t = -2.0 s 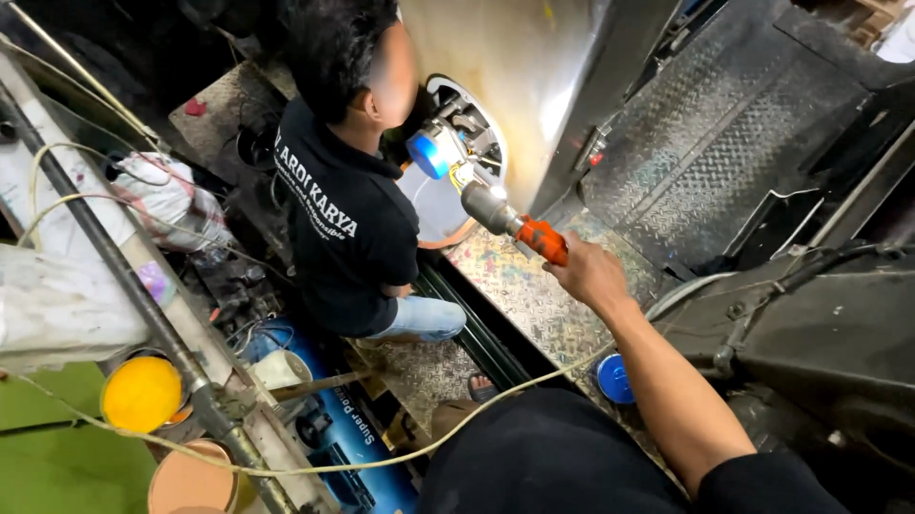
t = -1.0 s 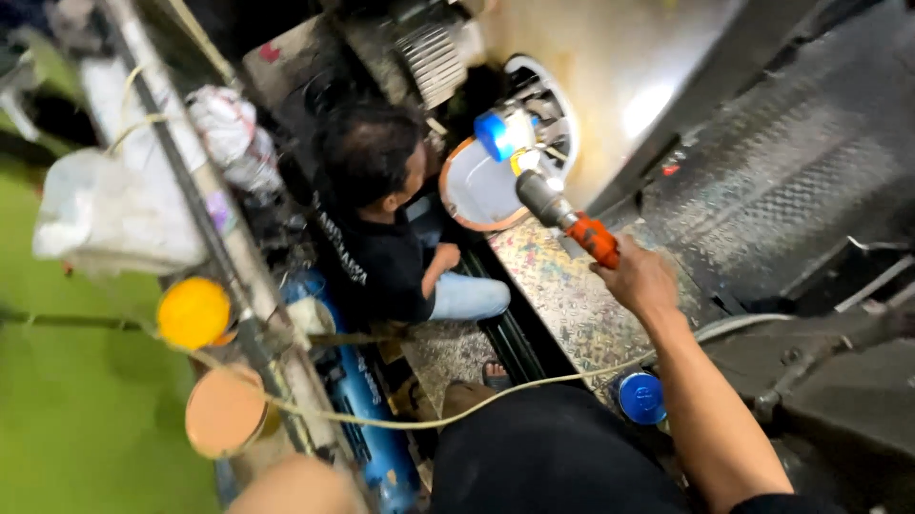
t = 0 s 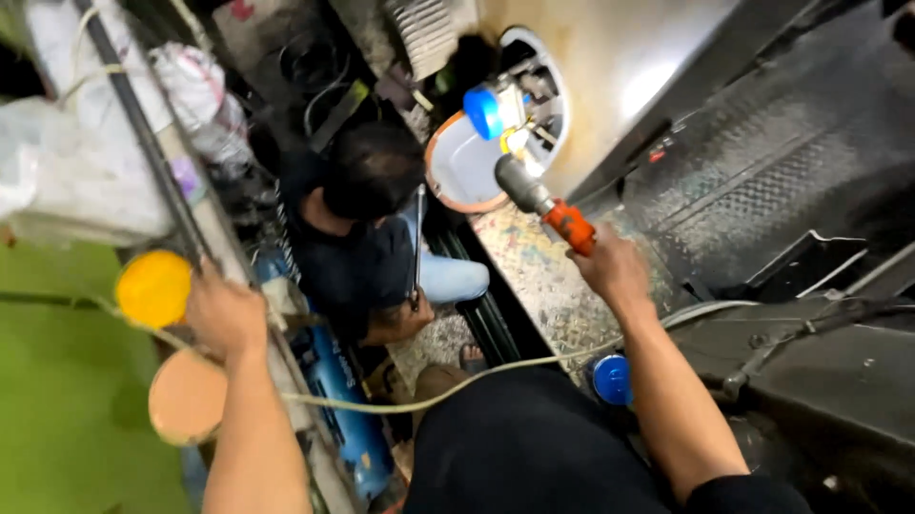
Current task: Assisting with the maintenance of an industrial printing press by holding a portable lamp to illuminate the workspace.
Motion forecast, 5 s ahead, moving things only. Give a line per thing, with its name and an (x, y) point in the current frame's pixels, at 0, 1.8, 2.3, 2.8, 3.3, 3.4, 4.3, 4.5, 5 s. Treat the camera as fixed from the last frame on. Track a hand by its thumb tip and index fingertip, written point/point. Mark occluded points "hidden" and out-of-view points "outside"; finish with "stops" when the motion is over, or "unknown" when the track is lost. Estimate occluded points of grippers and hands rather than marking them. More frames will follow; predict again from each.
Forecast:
portable work lamp with orange handle: (545, 206) (541, 212) (541, 212) (537, 214) (530, 217) (529, 216) (540, 228) stops
right hand: (572, 257)/(595, 240) (567, 262)/(586, 249) (565, 265)/(585, 249) (566, 265)/(579, 240) (557, 268)/(577, 253) (559, 267)/(577, 251) (570, 275)/(591, 262) stops

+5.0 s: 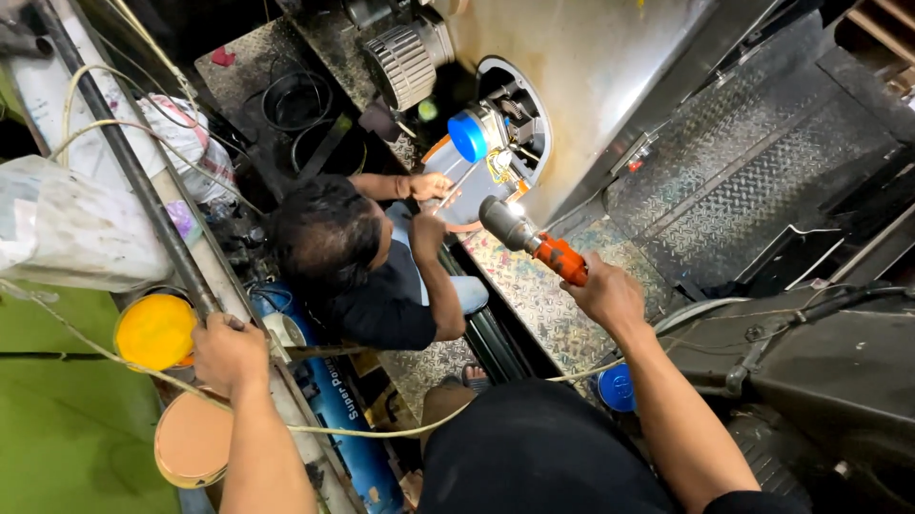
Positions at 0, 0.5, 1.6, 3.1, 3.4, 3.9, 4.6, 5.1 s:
portable work lamp with orange handle: (533, 243) (533, 244) (525, 239) (575, 273) (577, 278) (575, 280) (556, 281) (552, 275)
right hand: (568, 286)/(583, 270) (567, 289)/(582, 273) (558, 285)/(575, 267) (620, 315)/(628, 284) (622, 321)/(629, 289) (619, 326)/(630, 294) (597, 330)/(609, 299) (594, 321)/(606, 292)

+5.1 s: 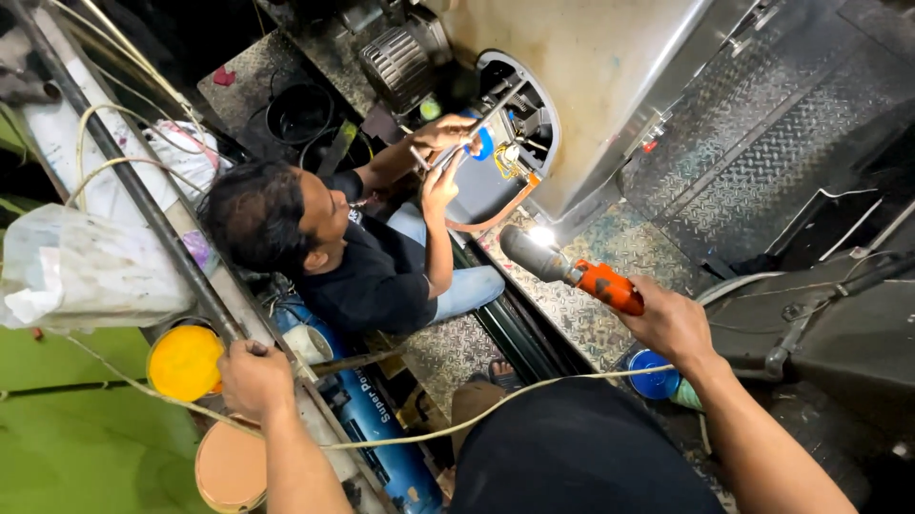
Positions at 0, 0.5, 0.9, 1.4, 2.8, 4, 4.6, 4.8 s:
portable work lamp with orange handle: (573, 273) (552, 258) (546, 247) (544, 245) (549, 248) (538, 261) (580, 264) (588, 272)
left hand: (261, 351)/(257, 354) (263, 350)/(259, 354) (262, 351)/(260, 354) (263, 351)/(261, 356) (262, 352)/(255, 355) (246, 350)/(235, 351) (252, 347)/(236, 342) (253, 349)/(237, 343)
right hand: (622, 317)/(632, 286) (598, 299)/(609, 276) (592, 288)/(603, 267) (586, 286)/(598, 266) (592, 291)/(604, 268) (582, 311)/(598, 290) (620, 319)/(639, 299) (632, 324)/(650, 302)

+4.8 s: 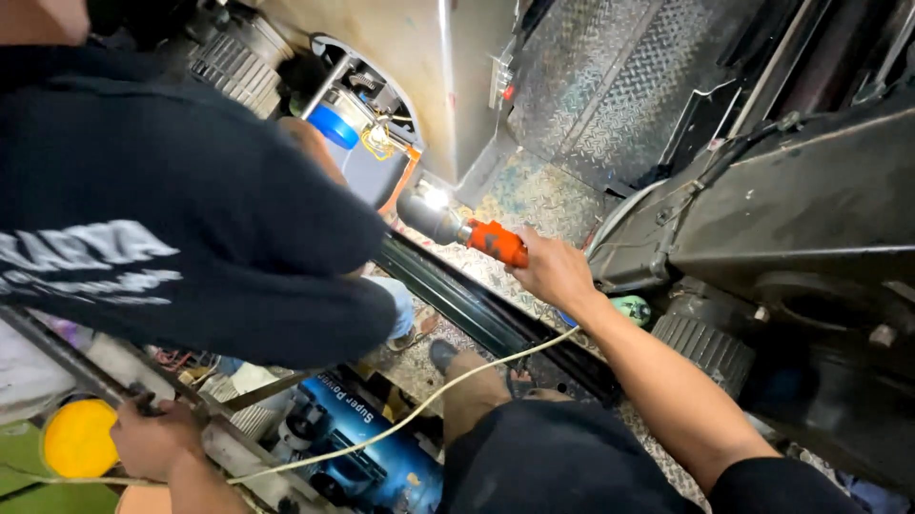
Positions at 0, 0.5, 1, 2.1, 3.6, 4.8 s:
portable work lamp with orange handle: (463, 233) (450, 231) (425, 222) (420, 193) (439, 178) (439, 179)
left hand: (161, 403)/(141, 402) (171, 404)/(160, 400) (175, 383)/(161, 399) (178, 405)/(161, 404) (175, 404)/(162, 405) (170, 409)/(166, 404)
right hand: (515, 270)/(526, 245) (498, 271)/(508, 241) (460, 275)/(479, 247) (467, 224)/(470, 197) (490, 203)/(501, 191) (489, 208)/(503, 193)

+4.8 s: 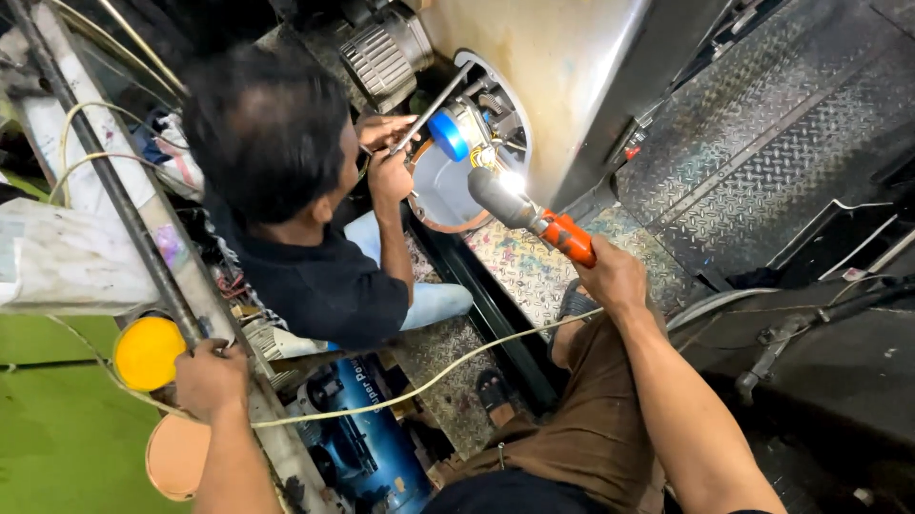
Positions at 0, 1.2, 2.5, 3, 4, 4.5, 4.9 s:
portable work lamp with orange handle: (535, 220) (522, 218) (514, 220) stops
right hand: (576, 265)/(596, 254) (565, 260)/(584, 248) (558, 254)/(573, 241) (557, 252)/(574, 243) (560, 253)/(578, 243) (560, 253)/(575, 243) (557, 252)/(570, 243)

